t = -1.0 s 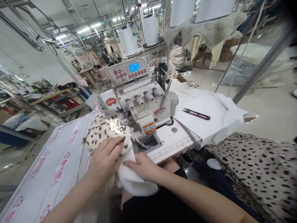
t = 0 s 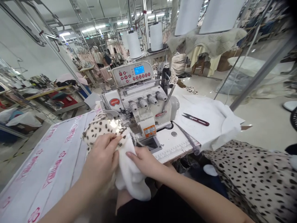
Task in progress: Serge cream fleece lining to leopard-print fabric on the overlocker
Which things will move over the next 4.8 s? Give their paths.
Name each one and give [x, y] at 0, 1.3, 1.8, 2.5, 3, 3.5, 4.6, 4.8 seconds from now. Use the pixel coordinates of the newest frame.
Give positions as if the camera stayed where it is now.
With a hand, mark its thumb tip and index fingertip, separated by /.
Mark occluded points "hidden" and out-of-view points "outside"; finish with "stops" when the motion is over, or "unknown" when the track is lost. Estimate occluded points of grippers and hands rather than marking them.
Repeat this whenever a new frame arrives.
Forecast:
leopard-print fabric piece with fleece lining: [115, 146] [116, 152] [114, 153] [113, 152] [111, 155] [100, 170] [107, 210] [107, 209]
left hand: [114, 147]/[120, 137] [123, 153]/[128, 145] [120, 146]/[125, 138] [123, 145]/[126, 135] [121, 176]/[114, 166] outside outside outside
right hand: [127, 153]/[133, 160] [129, 159]/[139, 167] [128, 154]/[141, 160] [129, 147]/[141, 154] [127, 167]/[132, 166] [128, 188]/[129, 165] outside outside

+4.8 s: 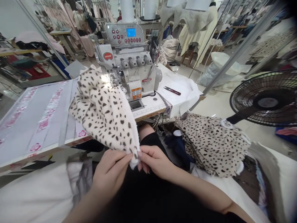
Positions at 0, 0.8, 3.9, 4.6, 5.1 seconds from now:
leopard-print fabric piece with fleece lining: [106, 113] [105, 113] [94, 80] [87, 71] [87, 81]
right hand: [137, 153]/[139, 164] [146, 138]/[135, 161] [132, 108]/[125, 110] [124, 94]/[118, 96] [122, 94]/[118, 93]

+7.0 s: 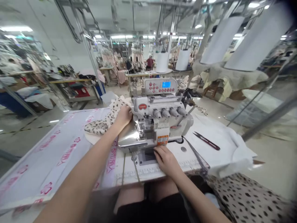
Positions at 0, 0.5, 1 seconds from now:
leopard-print fabric piece with fleece lining: [108, 118] [103, 145] [96, 187]
right hand: [156, 152]/[152, 150] [134, 165]/[132, 155] [118, 195]/[113, 180]

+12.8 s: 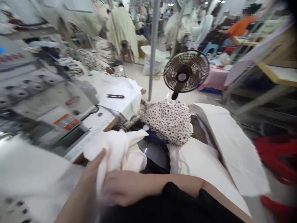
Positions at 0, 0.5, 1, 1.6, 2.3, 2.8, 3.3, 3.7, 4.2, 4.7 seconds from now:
leopard-print fabric piece with fleece lining: [30, 180] [30, 180] [30, 180] [103, 201] hidden hidden hidden hidden hidden hidden
cream fleece panel: [116, 154] outside outside outside outside outside outside outside outside outside
right hand: [104, 207]/[104, 203] [105, 189]/[112, 187] [4, 185]/[4, 181] [25, 208]/[31, 202] [39, 204]/[61, 189] [41, 192]/[58, 188] unknown

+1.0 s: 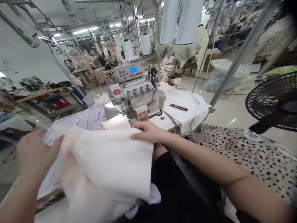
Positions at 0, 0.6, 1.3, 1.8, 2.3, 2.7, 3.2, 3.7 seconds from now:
leopard-print fabric piece with fleece lining: [116, 123] [143, 178] hidden hidden hidden hidden hidden hidden
cream fleece panel: [109, 167] [111, 162] [115, 147] [117, 146] [116, 148] [117, 145] [118, 145] [115, 147]
left hand: [73, 134]/[57, 128] [113, 123]/[117, 122] [120, 117]/[118, 121] [120, 118]/[121, 117] [126, 125]/[126, 115] [127, 123]/[126, 114] [119, 118]/[119, 120] [117, 114]/[115, 114]
right hand: [132, 138]/[131, 136] [125, 155]/[124, 154] [128, 157]/[138, 157] [132, 152]/[137, 155] unknown

